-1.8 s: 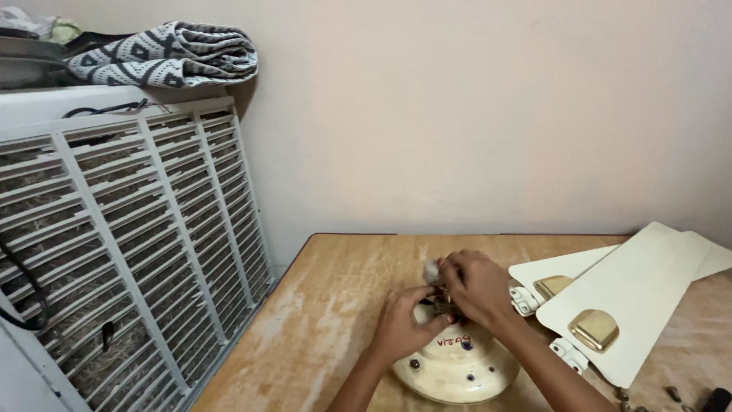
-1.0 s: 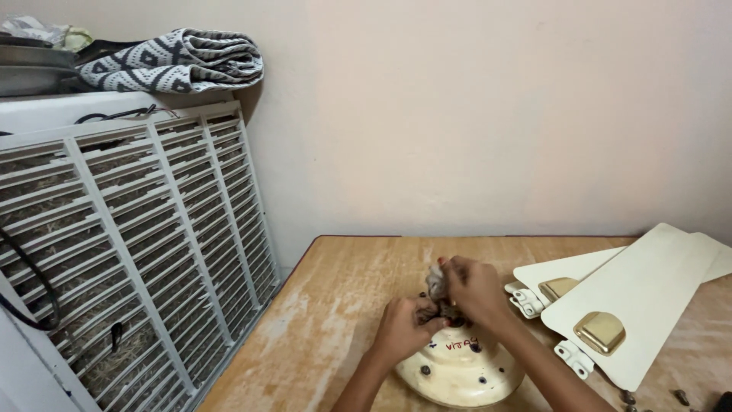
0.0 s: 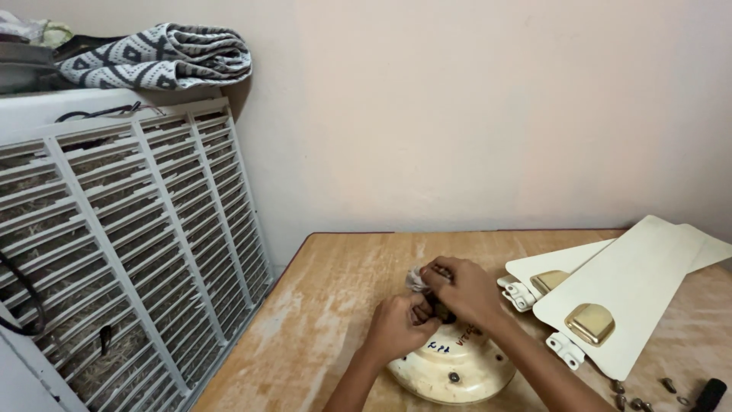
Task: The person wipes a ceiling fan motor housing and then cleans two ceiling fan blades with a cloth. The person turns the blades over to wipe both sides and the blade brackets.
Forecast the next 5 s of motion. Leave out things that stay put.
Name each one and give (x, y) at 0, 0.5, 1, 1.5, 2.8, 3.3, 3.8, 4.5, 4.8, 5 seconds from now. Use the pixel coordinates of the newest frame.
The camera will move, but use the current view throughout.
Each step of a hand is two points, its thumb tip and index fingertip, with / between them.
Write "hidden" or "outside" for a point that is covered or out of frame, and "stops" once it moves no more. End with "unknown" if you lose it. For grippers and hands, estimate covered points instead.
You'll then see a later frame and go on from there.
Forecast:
grey cleaning cloth: (421, 283) (438, 285) (456, 295) (476, 316) (491, 327) (468, 315) (500, 341) (481, 348) (466, 332) (468, 315)
left hand: (437, 323)/(429, 316) (427, 318)/(424, 303) (452, 318)/(432, 291) (452, 324)/(434, 284) (413, 315)/(432, 279) (439, 306)/(439, 281) (436, 295)/(443, 276) (433, 301)/(441, 284) (430, 302)/(441, 282) (432, 306)/(449, 280)
right hand: (429, 274)/(433, 277) (429, 284)/(448, 288) (462, 295)/(466, 299) (472, 293)/(462, 307) (456, 302)/(470, 305) (465, 340)/(468, 321) (434, 347)/(454, 327) (445, 388)/(433, 367) (485, 342)/(477, 331) (479, 315)/(467, 291)

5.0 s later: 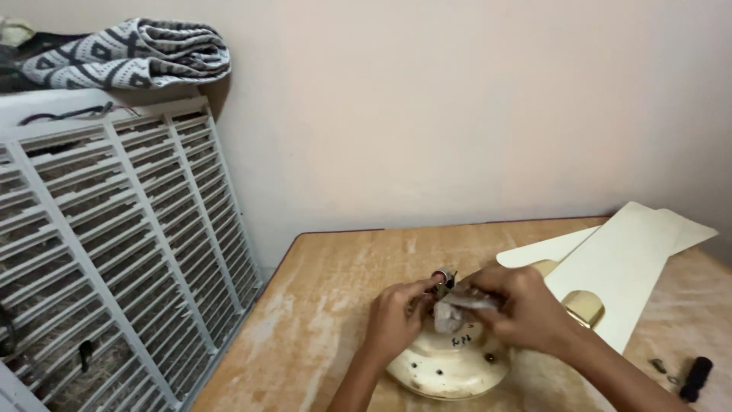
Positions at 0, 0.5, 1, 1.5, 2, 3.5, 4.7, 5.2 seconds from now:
grey cleaning cloth: (461, 310) (483, 292) (466, 304) (415, 374) (479, 337) (462, 322) (461, 316) (476, 320)
left hand: (424, 302)/(441, 275) (428, 303)/(437, 281) (431, 300)/(438, 280) (424, 301)/(437, 280) (412, 297)/(436, 277) (409, 312)/(405, 296) (424, 353)/(393, 329) (429, 354)/(399, 326)
right hand: (472, 310)/(459, 286) (489, 281)/(482, 272) (462, 335)/(462, 308) (429, 405)/(414, 374) (495, 348)/(482, 330) (469, 347)/(461, 302) (443, 343)/(451, 340) (494, 341)/(492, 330)

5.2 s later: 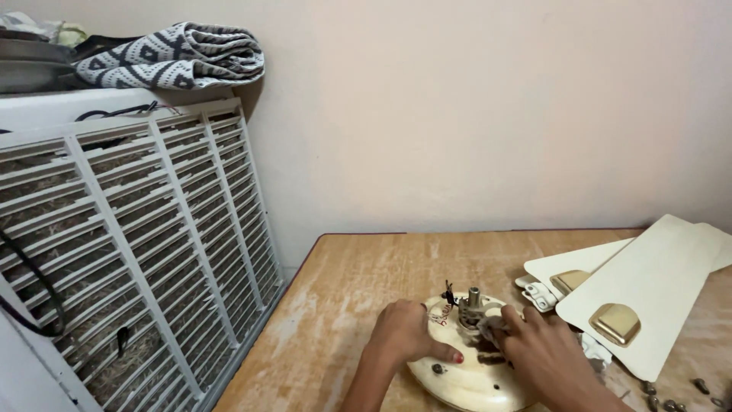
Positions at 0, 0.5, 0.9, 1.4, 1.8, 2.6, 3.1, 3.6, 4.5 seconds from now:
grey cleaning cloth: (506, 333) (458, 336) (512, 347) (476, 313) (480, 313) (437, 385) (529, 366) (514, 378) (442, 364)
left hand: (456, 364)/(425, 334) (443, 364)/(415, 338) (440, 363)/(401, 342) (440, 337)/(403, 334) (465, 330)/(447, 303) (461, 340)/(451, 321) (463, 333)/(449, 316) (480, 323)/(459, 322) (458, 322)/(449, 312)
right hand: (524, 356)/(521, 344) (469, 378)/(454, 358) (536, 366)/(503, 351) (475, 332)/(472, 289) (475, 319)/(478, 295) (450, 406)/(435, 381) (530, 385)/(527, 360) (511, 389)/(509, 368) (436, 400)/(448, 374)

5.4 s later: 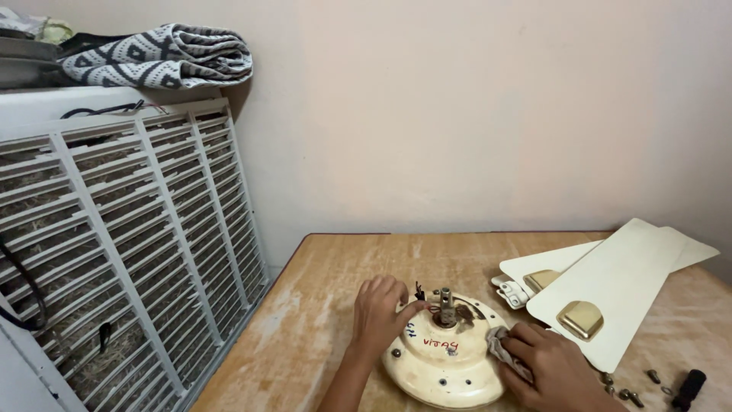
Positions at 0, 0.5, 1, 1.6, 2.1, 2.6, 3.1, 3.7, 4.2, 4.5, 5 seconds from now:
grey cleaning cloth: (506, 350) (451, 361) (417, 356) (487, 372) (404, 354) (406, 365) (477, 383) (483, 342) (475, 349) (423, 380) (520, 364)
left hand: (425, 307)/(402, 301) (409, 384)/(392, 337) (397, 384)/(399, 313) (403, 386)/(400, 312) (390, 360)/(401, 319) (394, 378)/(403, 305) (385, 364)/(376, 297) (418, 379)/(414, 302) (419, 390)/(411, 312) (397, 388)/(399, 321) (458, 310)/(442, 290)
right hand: (504, 370)/(501, 344) (460, 387)/(444, 355) (423, 382)/(417, 365) (482, 405)/(472, 372) (396, 365)/(407, 349) (413, 382)/(409, 360) (474, 400)/(462, 383) (477, 357)/(473, 320) (472, 366)/(470, 335) (442, 403)/(426, 383) (504, 325)/(505, 327)

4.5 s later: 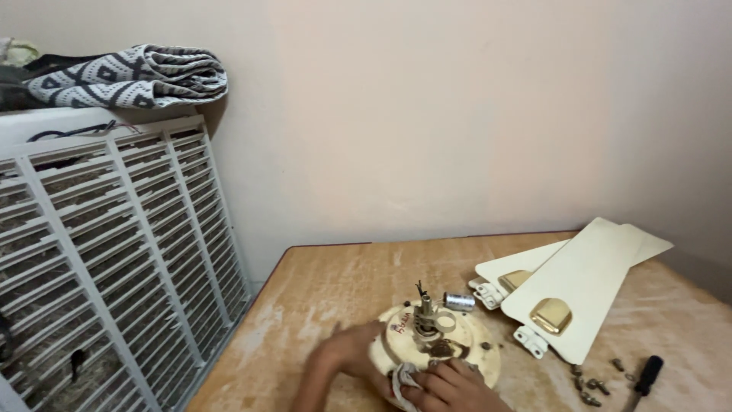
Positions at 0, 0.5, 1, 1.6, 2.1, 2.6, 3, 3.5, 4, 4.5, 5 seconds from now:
cream ceiling fan motor housing: (435, 354) (427, 359) (426, 353) (473, 350) (407, 354) (380, 328) (398, 338) (410, 339) (430, 344) (410, 344) (400, 353)
grey cleaning cloth: (407, 385) (499, 359) (492, 352) (523, 313) (442, 308) (365, 365) (433, 309) (435, 343) (444, 337) (452, 333) (460, 328)
left hand: (382, 395)/(382, 328) (435, 312)/(420, 294) (410, 305)/(417, 302) (425, 307)/(434, 312) (366, 302)/(392, 304) (347, 304)/(372, 308) (355, 304)/(377, 310) (351, 313)/(366, 309) (366, 306)/(385, 321) (352, 312)/(364, 321) (384, 307)/(383, 316)
right hand: (426, 405)/(410, 387) (480, 323)/(483, 325) (465, 334)/(484, 320) (496, 319)/(520, 292) (424, 302)/(435, 269) (367, 368)/(357, 366) (421, 314)/(430, 293) (421, 360)/(443, 309) (468, 303)/(442, 304) (445, 314)/(413, 313) (440, 294)/(429, 308)

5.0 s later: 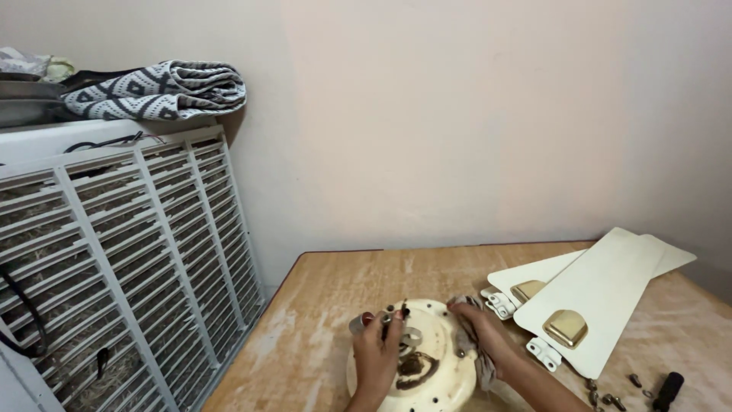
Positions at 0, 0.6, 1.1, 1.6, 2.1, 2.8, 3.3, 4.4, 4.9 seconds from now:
cream ceiling fan motor housing: (413, 362) (431, 363) (429, 368) (423, 370) (421, 375) (434, 364) (434, 364) (434, 371) (434, 371)
grey cleaning cloth: (474, 340) (493, 295) (380, 326) (308, 363) (282, 364) (282, 364) (264, 366) (439, 339) (653, 311)
left hand: (398, 314)/(396, 324) (422, 321)/(392, 300) (375, 322)/(349, 296) (313, 339)/(285, 310) (372, 350)/(357, 384) (377, 338)/(388, 366) (331, 337)/(305, 317) (442, 338)/(444, 320) (571, 354)/(538, 319)
right hand: (454, 304)/(443, 318) (492, 285)/(501, 259) (419, 387)/(424, 318) (429, 342)/(441, 305) (420, 355)/(457, 322) (436, 344)/(470, 320) (447, 340)/(463, 284) (456, 365)/(425, 320) (648, 319)/(649, 288)

